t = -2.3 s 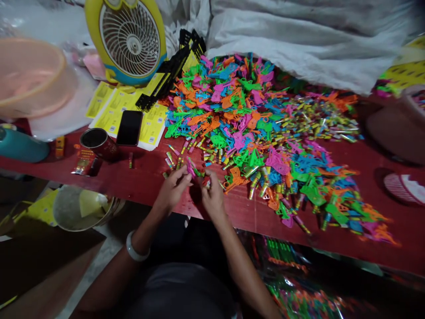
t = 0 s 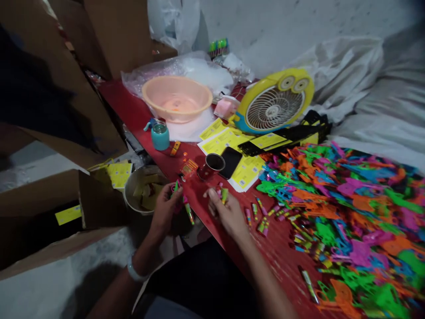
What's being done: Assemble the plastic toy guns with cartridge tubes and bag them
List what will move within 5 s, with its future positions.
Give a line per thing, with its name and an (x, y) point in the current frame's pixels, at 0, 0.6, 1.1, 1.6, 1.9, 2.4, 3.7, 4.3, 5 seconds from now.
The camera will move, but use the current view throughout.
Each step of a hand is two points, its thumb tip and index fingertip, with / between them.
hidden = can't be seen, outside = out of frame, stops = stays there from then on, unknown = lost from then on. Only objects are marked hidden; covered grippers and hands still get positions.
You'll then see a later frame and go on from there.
pink toy gun with green slide: (180, 191) (166, 195) (209, 215) (253, 249) (281, 271) (286, 272) (299, 279) hidden hidden
handful of cartridge tubes: (222, 195) (231, 203) (240, 212) (308, 264) (333, 292) (343, 297) (342, 290) outside (261, 227)
small orange plastic piece: hidden hidden (223, 212) (285, 256) (308, 280) (315, 281) (313, 279) hidden hidden
yellow-green cartridge tube: (244, 230) (244, 230) (244, 230) (244, 230) (244, 230) (244, 230) (244, 230) (238, 226) (233, 223)
left hand: (185, 187)/(183, 186) (166, 185)/(171, 187) (217, 216)/(216, 217) (260, 255)/(259, 250) (293, 275)/(282, 270) (291, 273)/(287, 270) (302, 281)/(313, 281) (251, 222)/(251, 216) (236, 228)/(235, 219)
right hand: (208, 190)/(205, 197) (188, 152)/(186, 149) (225, 209)/(229, 216) (293, 256)/(279, 252) (325, 284)/(300, 273) (331, 285)/(309, 278) (325, 278)/(308, 276) outside (269, 235)/(263, 228)

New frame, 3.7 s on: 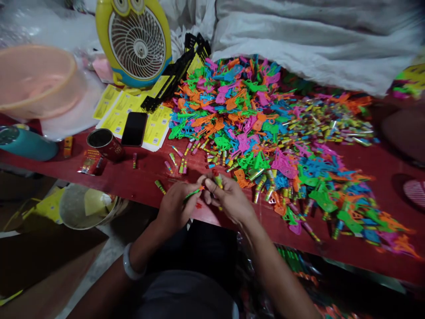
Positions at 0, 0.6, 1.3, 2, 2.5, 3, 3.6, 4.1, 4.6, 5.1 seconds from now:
green toy gun: hidden hidden hidden hidden hidden (176, 140) (180, 177) (178, 184) (179, 184) hidden
handful of cartridge tubes: (217, 182) (285, 182) (184, 170) (173, 160) (171, 162) (209, 173) (194, 198) (203, 187) (200, 193) (203, 188)
left hand: (195, 194)/(199, 190) (163, 174)/(164, 170) (164, 186)/(162, 179) (157, 174)/(160, 167) (161, 163)/(164, 159) (180, 136)/(176, 135) (183, 174)/(184, 178) (184, 182)/(182, 183) (184, 182)/(182, 185) (177, 146)/(174, 139)
right hand: (203, 183)/(204, 187) (260, 178)/(262, 168) (189, 173)/(188, 170) (175, 167)/(175, 162) (168, 165)/(171, 159) (197, 172)/(199, 173) (190, 193)/(186, 188) (189, 188)/(194, 186) (186, 193)/(192, 195) unknown

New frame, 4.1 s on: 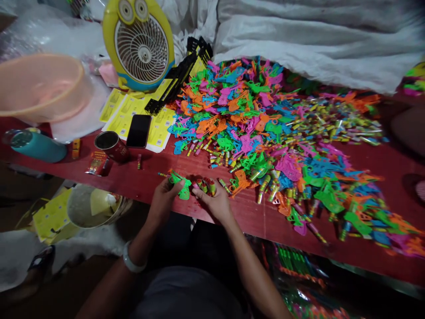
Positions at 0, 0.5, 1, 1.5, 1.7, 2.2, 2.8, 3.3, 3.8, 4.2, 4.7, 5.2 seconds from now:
blue toy gun with green slide: hidden hidden (179, 143) (194, 169) (195, 174) (180, 186) (185, 189) (191, 190) hidden hidden hidden hidden
pink toy gun with blue slide: hidden hidden hidden hidden hidden hidden hidden hidden (194, 143) (192, 158) (185, 184) (189, 192)
handful of cartridge tubes: (206, 187) (203, 194) (206, 188) (210, 184) (207, 194) (207, 186) (207, 188) (211, 198) (216, 186) (220, 176) (208, 187) (207, 191)
left hand: (187, 182)/(186, 183) (187, 182)/(185, 186) (180, 147)/(177, 140) (199, 177)/(193, 167) (201, 181)/(201, 175) (189, 183)/(186, 184) (191, 183)/(189, 189) (201, 182)/(192, 190) (194, 151)/(194, 144) (188, 160)/(187, 159) (196, 180)/(191, 178) (198, 186)/(194, 188)
right hand: (192, 189)/(198, 186) (189, 193)/(195, 195) unknown

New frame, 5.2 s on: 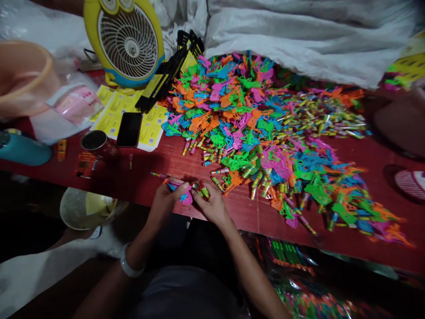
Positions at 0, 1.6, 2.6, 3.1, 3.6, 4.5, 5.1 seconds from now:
blue toy gun with green trigger: hidden hidden (170, 126) (171, 158) (181, 169) (176, 180) (176, 189)
handful of cartridge tubes: (201, 190) (180, 192) hidden hidden hidden (191, 183) (190, 188)
left hand: (190, 185)/(187, 187) (153, 165)/(155, 164) (179, 142)/(182, 133) (172, 159)/(161, 154) (177, 174)/(178, 166) (171, 183)/(166, 175) (164, 181)/(163, 177)
right hand: (192, 190)/(191, 189) (177, 192)/(175, 185) unknown

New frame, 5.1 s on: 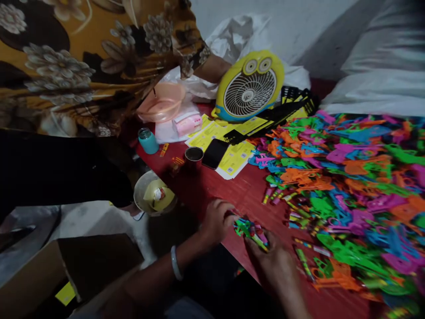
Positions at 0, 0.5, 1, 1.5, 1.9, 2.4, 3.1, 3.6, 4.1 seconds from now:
blue toy gun with green trigger: (242, 228) (240, 222) (235, 220) (243, 230) (250, 231) (250, 230) (248, 229) stops
handful of cartridge tubes: (260, 238) (258, 238) (254, 236) (261, 251) (266, 255) (264, 249) (263, 253) (259, 252) (259, 252)
left hand: (233, 213)/(233, 208) (169, 159)/(170, 159) (191, 177)/(190, 176) (234, 210)/(231, 210) (242, 213)/(238, 214) (248, 215)/(245, 217) (244, 209)/(239, 212) (242, 211)/(242, 212) (237, 208)/(236, 209)
right hand: (248, 234)/(251, 232) (246, 233)/(250, 231) (233, 230)/(246, 234) (244, 243)/(253, 245) (247, 244)/(257, 246) (245, 242)/(255, 242) (248, 245)/(255, 245) (248, 248)/(250, 240) (244, 247)/(250, 245)

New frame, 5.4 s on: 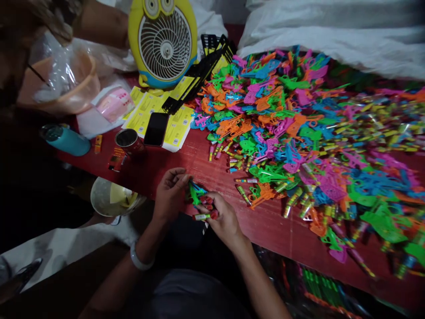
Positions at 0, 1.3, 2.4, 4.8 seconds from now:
blue toy gun with green trigger: (196, 193) (196, 202) (200, 187) hidden
handful of cartridge tubes: (207, 210) (204, 216) (223, 195) (262, 175)
orange toy gun: hidden hidden (229, 128) (241, 125)
left hand: (189, 176)/(184, 174) (191, 186)/(192, 183) (206, 188)/(202, 185) (230, 138)/(234, 136)
right hand: (199, 207)/(201, 203) (201, 211)/(199, 209) (210, 198)/(218, 190) (243, 167)/(243, 168)

